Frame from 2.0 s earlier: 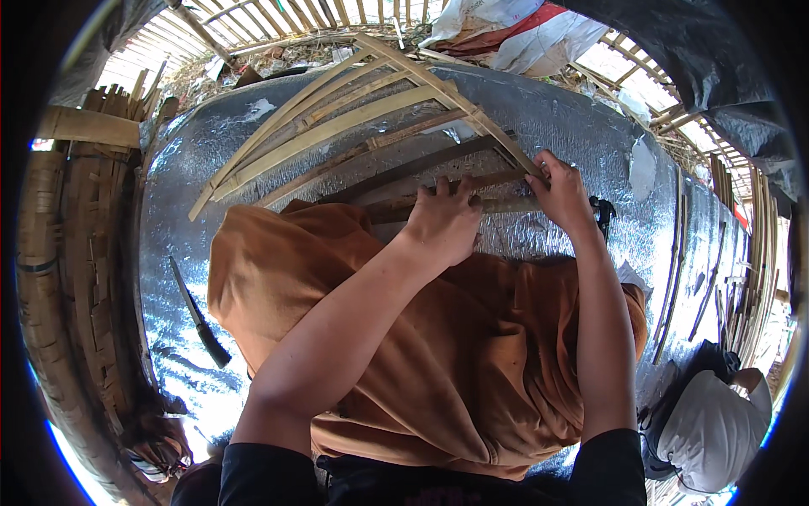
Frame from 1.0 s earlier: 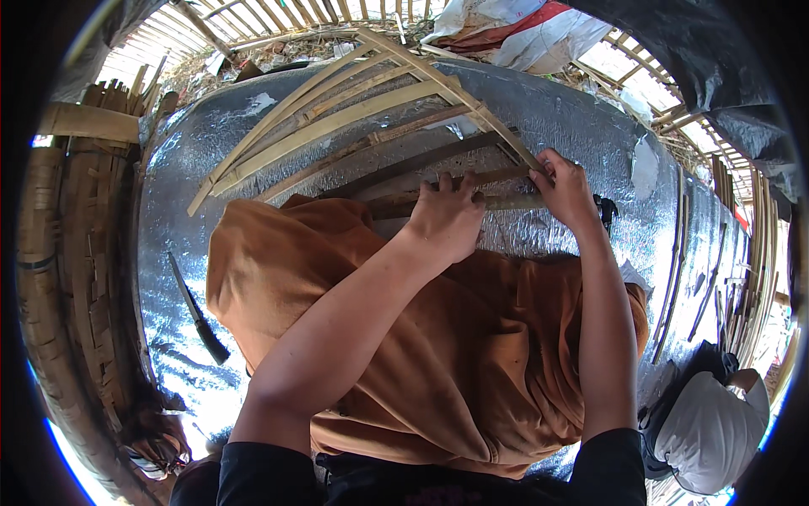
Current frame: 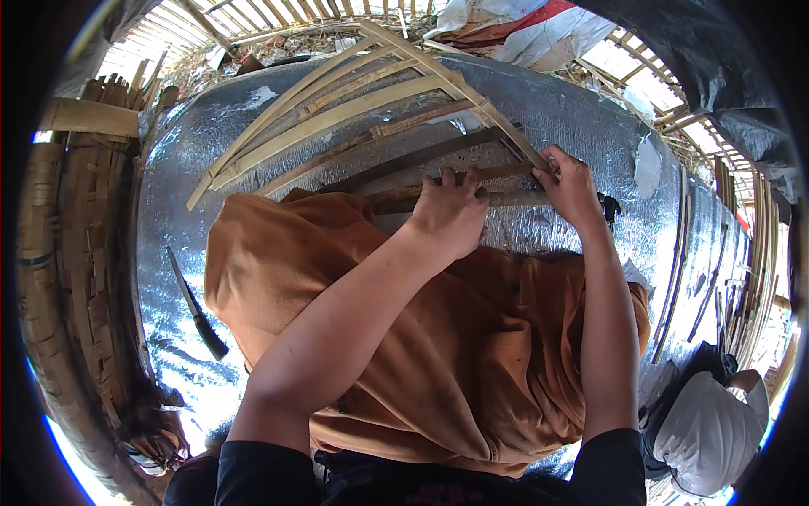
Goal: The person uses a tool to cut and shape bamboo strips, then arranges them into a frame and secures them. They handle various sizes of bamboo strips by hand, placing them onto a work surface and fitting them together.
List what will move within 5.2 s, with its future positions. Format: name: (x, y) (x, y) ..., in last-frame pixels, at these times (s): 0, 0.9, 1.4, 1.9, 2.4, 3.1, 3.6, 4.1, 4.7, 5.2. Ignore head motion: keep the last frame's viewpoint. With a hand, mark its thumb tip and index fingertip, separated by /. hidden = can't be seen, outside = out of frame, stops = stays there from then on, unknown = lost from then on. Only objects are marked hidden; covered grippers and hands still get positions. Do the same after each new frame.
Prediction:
long flat bamboo strip: (478, 100) (480, 101) (482, 101) (480, 102) (480, 102) (493, 103) (541, 92) (536, 92) (487, 96) (476, 91)
right hand: (539, 170)/(544, 158) (540, 170)/(545, 159) (541, 169)/(545, 159) (540, 170)/(543, 159) (538, 172)/(544, 162) (548, 164)/(550, 155) (562, 149)/(552, 144) (562, 148)/(554, 141) (545, 165)/(542, 148) (542, 169)/(541, 148)

